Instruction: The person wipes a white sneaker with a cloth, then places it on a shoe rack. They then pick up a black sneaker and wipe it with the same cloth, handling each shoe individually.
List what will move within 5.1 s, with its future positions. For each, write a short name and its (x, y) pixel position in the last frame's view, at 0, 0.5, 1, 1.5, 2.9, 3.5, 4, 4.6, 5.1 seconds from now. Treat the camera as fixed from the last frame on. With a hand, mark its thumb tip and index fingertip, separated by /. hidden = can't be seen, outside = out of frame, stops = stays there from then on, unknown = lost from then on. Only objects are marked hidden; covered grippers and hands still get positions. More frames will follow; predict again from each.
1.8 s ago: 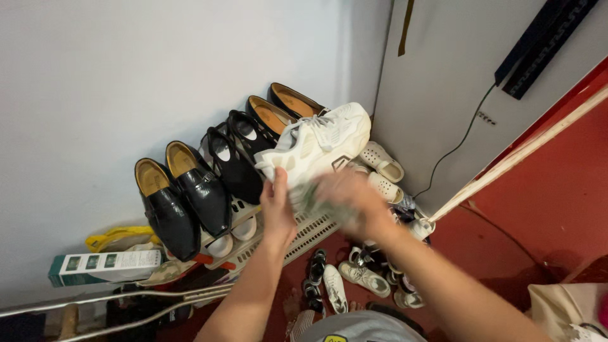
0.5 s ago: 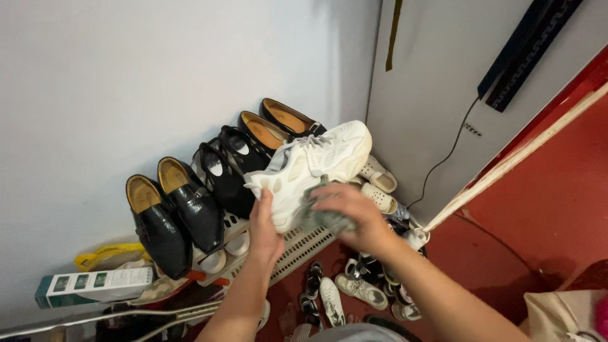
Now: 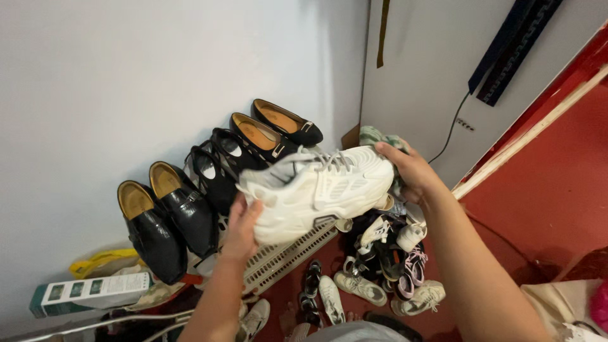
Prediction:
white sneaker with grey laces: (315, 192) (290, 143) (302, 152) (303, 169) (314, 181) (319, 176) (312, 183) (288, 180) (289, 176)
green striped cloth: (382, 143) (372, 185) (354, 126) (388, 180) (368, 202) (324, 194) (417, 141) (378, 174) (359, 157)
left hand: (256, 195)/(260, 179) (268, 186)/(296, 156) (267, 171)/(303, 150) (266, 177)/(316, 163) (290, 191)/(326, 177) (292, 187)/(321, 182) (280, 193)/(329, 184) (332, 194)/(329, 171) (339, 183)/(332, 165)
right hand: (379, 141)/(378, 136) (361, 182)/(370, 171) (347, 140)/(349, 116) (393, 184)/(378, 165) (368, 207)/(352, 183) (326, 196)/(307, 176) (415, 134)/(416, 122) (363, 166)/(356, 161) (358, 156)/(368, 150)

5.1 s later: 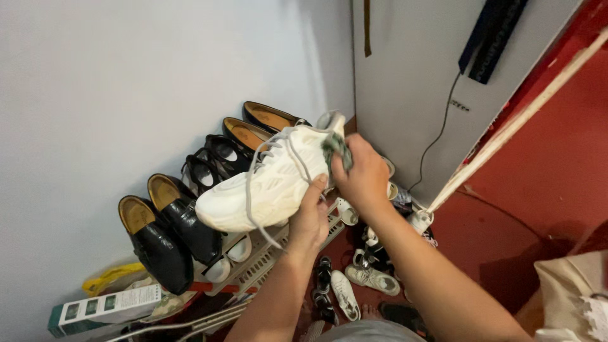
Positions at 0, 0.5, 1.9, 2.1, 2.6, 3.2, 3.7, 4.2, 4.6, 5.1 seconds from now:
white sneaker with grey laces: (271, 181) (270, 192) (349, 242) (336, 250) (300, 279) (292, 274) (294, 247) (279, 246) (270, 246) (270, 246)
green striped cloth: (336, 152) (348, 137) (399, 268) (380, 265) (312, 246) (312, 238) (323, 233) (307, 241) (314, 243) (338, 331)
left hand: (321, 180)/(313, 163) (320, 179)/(313, 160) (334, 242)/(323, 229) (315, 268)/(331, 258) (283, 299)/(290, 292) (270, 285)/(280, 275) (275, 243)/(267, 243) (286, 246)/(271, 241) (303, 259)/(294, 256) (326, 333)/(326, 327)
right hand: (335, 152)/(345, 144) (341, 144)/(350, 142) (364, 249)/(363, 249) (349, 254)/(349, 255) (299, 227)/(302, 234) (303, 218)/(306, 225) (314, 216)/(315, 222) (296, 221)/(301, 229) (312, 224)/(307, 228) (352, 331)/(349, 318)

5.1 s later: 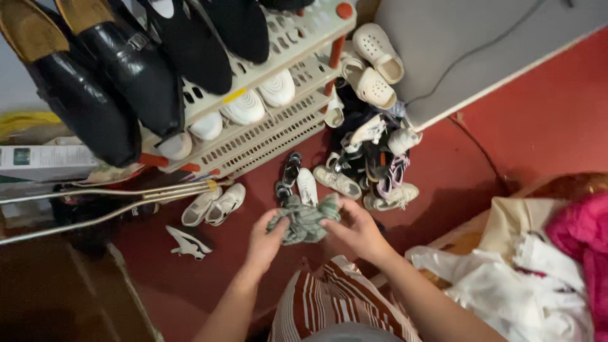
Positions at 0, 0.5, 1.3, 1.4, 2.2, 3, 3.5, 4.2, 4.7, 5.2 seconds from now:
green striped cloth: (304, 219) (330, 322) (301, 298) (306, 299) (353, 223) (346, 192) (349, 201) (420, 180) (450, 135) (386, 105)
black lace-up sneaker: hidden hidden hidden hidden (355, 184) (349, 179) (346, 177) (428, 113) (476, 56) (429, 27)
left hand: (287, 218)/(287, 212) (269, 314)/(258, 289) (272, 307)/(272, 276) (280, 307)/(282, 274) (350, 229)/(345, 219) (330, 210)/(328, 207) (339, 198)/(333, 179) (366, 185)/(377, 117) (405, 151)/(434, 78) (382, 136)/(391, 102)
right hand: (325, 224)/(326, 211) (279, 340)/(279, 339) (359, 264)/(352, 256) (359, 260)/(345, 253) (355, 219)/(354, 214) (352, 185)/(354, 185) (352, 194)/(349, 191) (435, 168)/(432, 167) (448, 130)/(470, 116) (389, 140)/(391, 59)

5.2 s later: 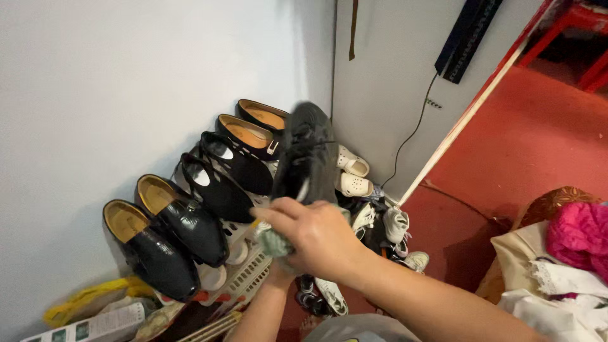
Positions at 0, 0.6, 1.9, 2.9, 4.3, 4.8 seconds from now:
green striped cloth: (274, 239) (372, 135) (321, 236) (332, 201) (359, 186) (370, 185)
black lace-up sneaker: (306, 161) (321, 187) (339, 178) (339, 191) (336, 206) (333, 202)
left hand: (314, 242)/(309, 215) (311, 237)/(322, 206) (302, 211)/(323, 215) (312, 232)/(326, 220) (324, 236)/(327, 219) (307, 225)/(326, 212)
right hand: (290, 258)/(261, 215) (368, 144)/(369, 126) (339, 249)/(331, 240) (330, 215)/(336, 202) (355, 192)/(360, 183) (367, 187)/(365, 183)

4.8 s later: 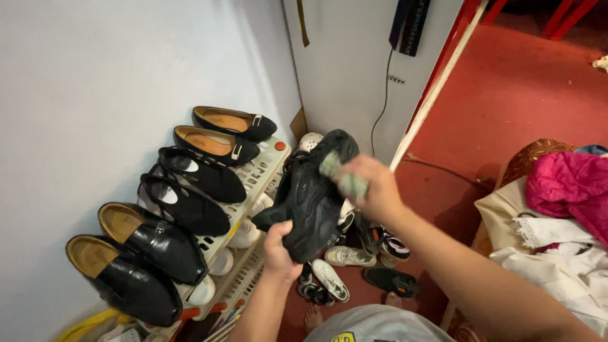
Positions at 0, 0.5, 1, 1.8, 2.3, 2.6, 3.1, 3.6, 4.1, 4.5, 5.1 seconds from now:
green striped cloth: (344, 177) (343, 168) (346, 169) (350, 159) (342, 175) (336, 178) (385, 128) (386, 131) (386, 137) (332, 149) (357, 136)
black lace-up sneaker: (312, 197) (317, 199) (312, 171) (329, 146) (335, 145) (326, 156) (321, 163) (319, 161) (328, 162) (315, 187) (334, 199)
left hand: (287, 224)/(306, 207) (300, 236)/(305, 200) (324, 238)/(294, 185) (332, 230)/(321, 210) (305, 180)/(321, 187) (308, 180)/(323, 178) (305, 184)/(313, 178) (325, 198)/(303, 192) (313, 191)/(297, 191) (321, 204)/(310, 204) (330, 217)/(321, 213)
right hand: (341, 178)/(339, 174) (340, 174)/(337, 164) (326, 202)/(354, 148) (338, 172)/(352, 155) (326, 186)/(344, 169) (323, 194)/(336, 175) (366, 136)/(376, 116) (365, 131)/(380, 124) (385, 117)/(373, 118) (328, 155)/(330, 144) (344, 137)/(348, 113)

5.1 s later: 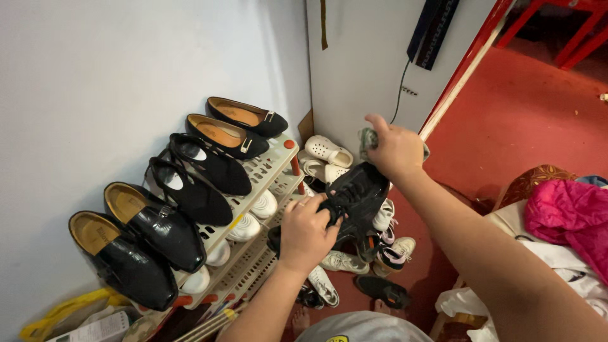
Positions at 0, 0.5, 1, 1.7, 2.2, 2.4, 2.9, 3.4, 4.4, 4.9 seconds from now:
green striped cloth: (371, 143) (359, 158) (371, 143) (345, 142) (333, 139) (308, 170) (374, 162) (373, 166) (318, 161) (369, 147)
black lace-up sneaker: (344, 201) (337, 203) (340, 198) (326, 189) (322, 165) (320, 137) (316, 146) (316, 142) (306, 128) (317, 139)
left hand: (339, 219)/(330, 215) (334, 214)/(325, 210) (331, 212)/(323, 204) (310, 170)/(309, 176) (295, 158)/(299, 149) (285, 156)/(303, 158) (291, 153)/(295, 173) (297, 159)/(319, 151) (293, 160)/(313, 151) (314, 169)/(319, 155)
right hand: (358, 143)/(364, 120) (359, 164)/(358, 137) (371, 141)/(379, 123) (341, 162)/(341, 141) (342, 156)/(333, 127) (311, 198)/(303, 171) (359, 167)/(369, 143) (361, 165)/(363, 151) (328, 173)/(323, 144) (367, 143)/(361, 144)

